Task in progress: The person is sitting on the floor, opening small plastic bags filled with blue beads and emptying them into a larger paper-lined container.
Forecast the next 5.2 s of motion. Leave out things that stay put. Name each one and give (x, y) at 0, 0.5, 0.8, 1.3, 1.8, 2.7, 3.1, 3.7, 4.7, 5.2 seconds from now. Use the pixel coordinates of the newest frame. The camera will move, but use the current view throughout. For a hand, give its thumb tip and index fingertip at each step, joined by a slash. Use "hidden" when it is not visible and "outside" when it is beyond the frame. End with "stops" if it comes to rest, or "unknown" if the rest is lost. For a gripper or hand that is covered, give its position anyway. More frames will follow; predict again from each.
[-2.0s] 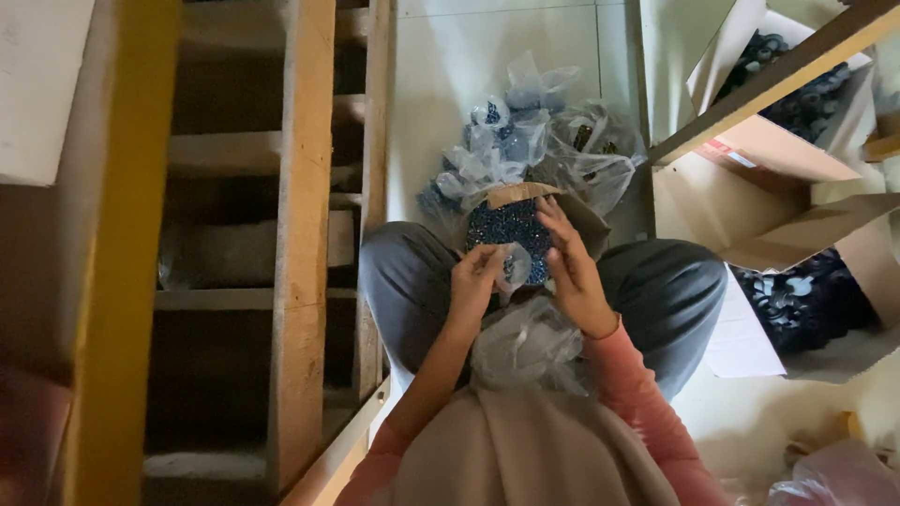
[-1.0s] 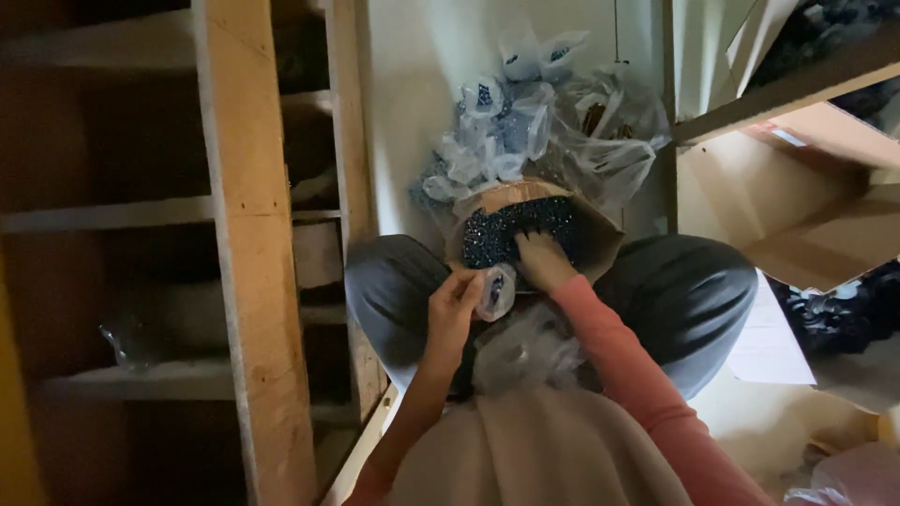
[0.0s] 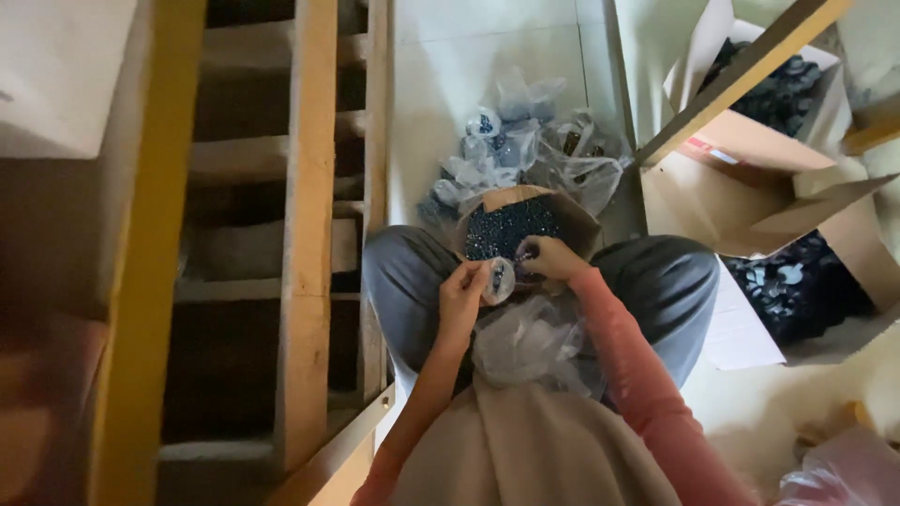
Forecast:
right hand: (521, 266)/(516, 253) (541, 246)/(527, 242) (537, 243)/(532, 231) (512, 258)/(505, 242) (557, 231)/(548, 232) (546, 231)/(526, 223) (513, 268)/(497, 250) (547, 246)/(541, 217) (517, 254)/(509, 236) (507, 271)/(496, 231)

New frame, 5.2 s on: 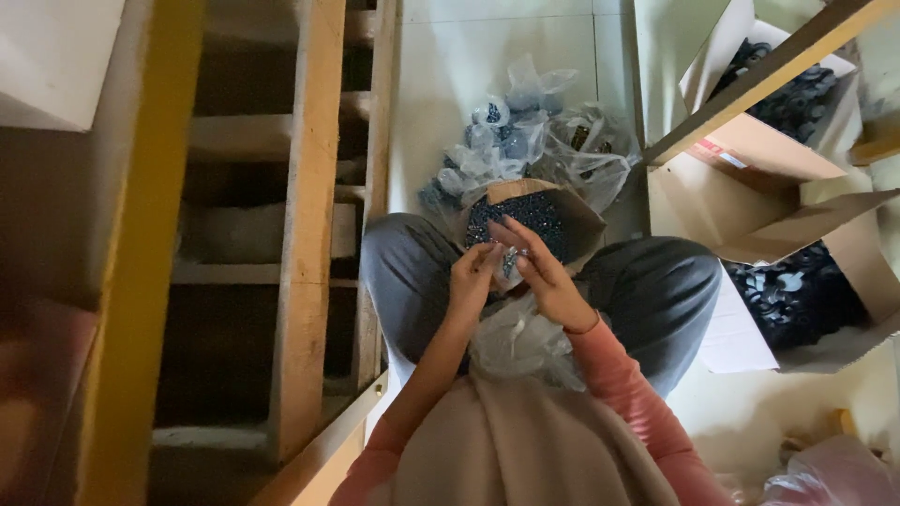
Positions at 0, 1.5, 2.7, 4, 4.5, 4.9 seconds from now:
small clear plastic bag of blue pieces: (508, 266) (539, 301) (483, 214) (533, 223) (511, 227) (515, 231)
left hand: (495, 246)/(500, 249) (539, 260)/(541, 245) (470, 200)/(480, 198) (530, 193)/(526, 186) (508, 203)/(508, 198) (513, 206)/(512, 205)
right hand: (516, 260)/(507, 218) (549, 296)/(521, 249) (507, 294)/(507, 295) (547, 208)/(554, 211) (522, 268)/(525, 231) (520, 273)/(526, 246)

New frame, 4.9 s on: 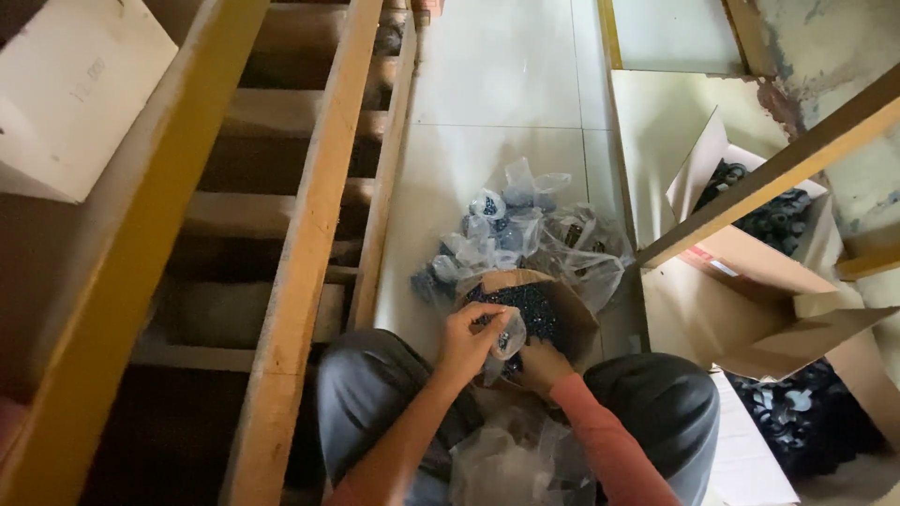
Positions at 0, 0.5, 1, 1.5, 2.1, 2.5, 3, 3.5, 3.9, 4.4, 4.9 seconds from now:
left hand: (506, 311)/(504, 309) (501, 310)/(500, 307) (495, 306)/(494, 302) stops
right hand: (512, 377)/(518, 347) (515, 361)/(512, 349) (558, 306)/(547, 305) (513, 318)/(513, 311) (526, 314)/(527, 298) (540, 322)/(522, 302) (519, 311)/(518, 302) (556, 303)/(540, 302) (517, 317)/(507, 305) (547, 317)/(544, 302) (524, 327)/(507, 309)

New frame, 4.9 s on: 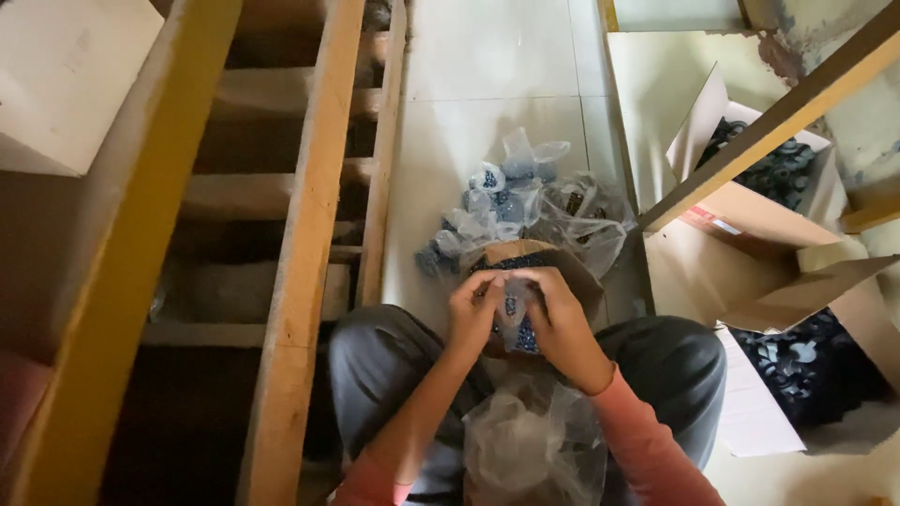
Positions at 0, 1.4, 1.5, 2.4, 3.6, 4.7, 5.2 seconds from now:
right hand: (528, 290)/(510, 272) (544, 268)/(541, 255) (531, 271)/(525, 257) (518, 276)/(504, 259) (508, 347)/(512, 318) (561, 273)/(550, 275) (535, 262)/(525, 261)

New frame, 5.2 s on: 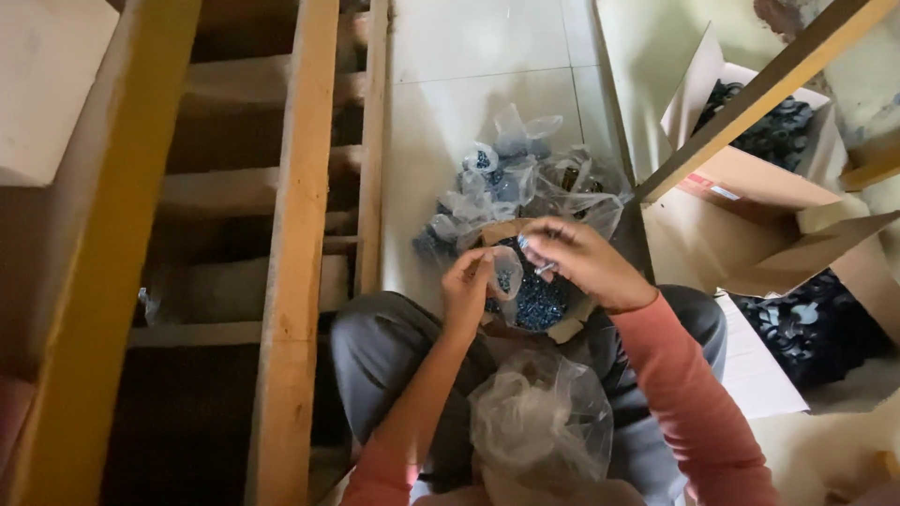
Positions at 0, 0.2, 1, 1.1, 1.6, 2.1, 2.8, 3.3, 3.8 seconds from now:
right hand: (532, 241)/(522, 241) (509, 259)/(505, 252) (503, 264)/(501, 256) (503, 264)/(498, 258) (537, 247)/(528, 225) (524, 247)/(520, 236) (525, 247)/(516, 239) (513, 259)/(487, 238) (501, 262)/(481, 226)

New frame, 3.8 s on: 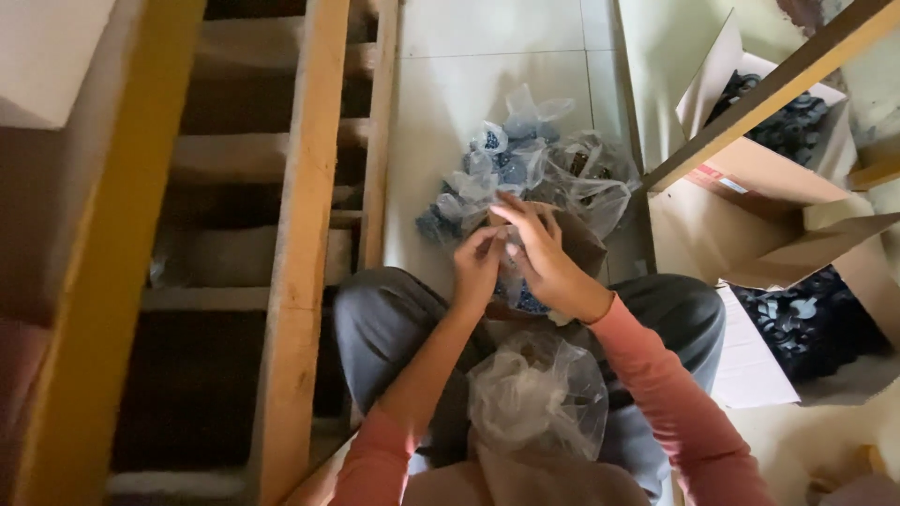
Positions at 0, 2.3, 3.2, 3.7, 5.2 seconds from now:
small clear plastic bag of blue pieces: (509, 267) (560, 226) (529, 238) (514, 244) (521, 259)
right hand: (513, 240)/(495, 203) (591, 279)/(594, 258) (502, 280)/(502, 266) (515, 284)/(509, 277) (559, 255)/(548, 249)

